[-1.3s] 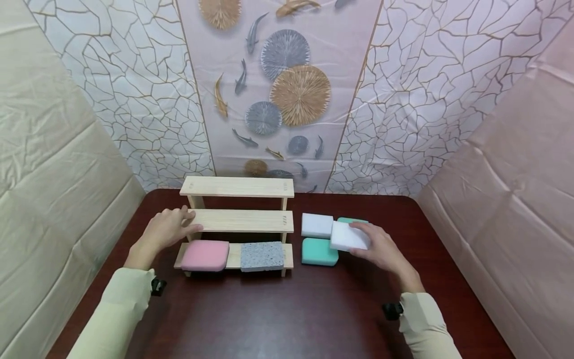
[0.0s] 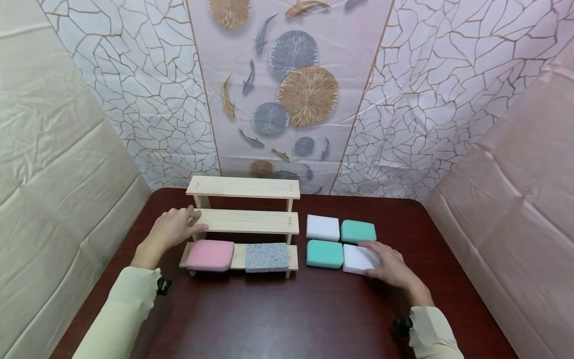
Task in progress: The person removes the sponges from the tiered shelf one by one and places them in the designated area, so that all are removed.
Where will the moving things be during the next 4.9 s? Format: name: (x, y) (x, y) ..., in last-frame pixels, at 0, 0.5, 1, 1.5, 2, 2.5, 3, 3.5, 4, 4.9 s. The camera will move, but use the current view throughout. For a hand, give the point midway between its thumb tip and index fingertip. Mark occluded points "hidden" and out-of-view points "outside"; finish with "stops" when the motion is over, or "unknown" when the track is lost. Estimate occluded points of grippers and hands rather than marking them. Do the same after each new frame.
gray speckled sponge: (266, 257) (266, 257) (266, 257) (266, 257) (266, 257) (266, 257) (278, 261) (303, 266) (320, 273) (324, 282)
right hand: (365, 255) (357, 249) (335, 243) (307, 246) (292, 252) (279, 254) (290, 257) (316, 261) (333, 271) (338, 276)

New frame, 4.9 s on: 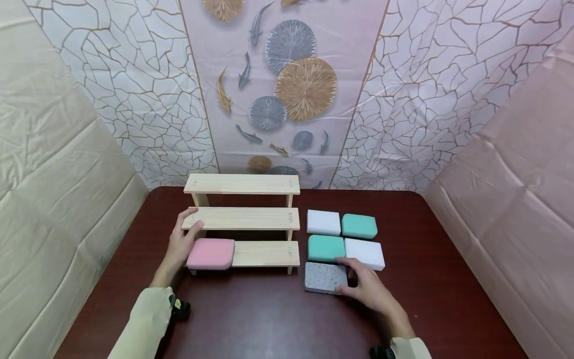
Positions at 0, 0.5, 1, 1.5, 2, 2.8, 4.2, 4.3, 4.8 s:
pink sponge: (211, 253) (211, 253) (211, 253) (211, 253) (211, 253) (210, 254) (279, 260) (290, 262) (351, 271)
right hand: (339, 272) (329, 262) (310, 250) (286, 247) (254, 252) (223, 254) (293, 258) (304, 260) (363, 267)

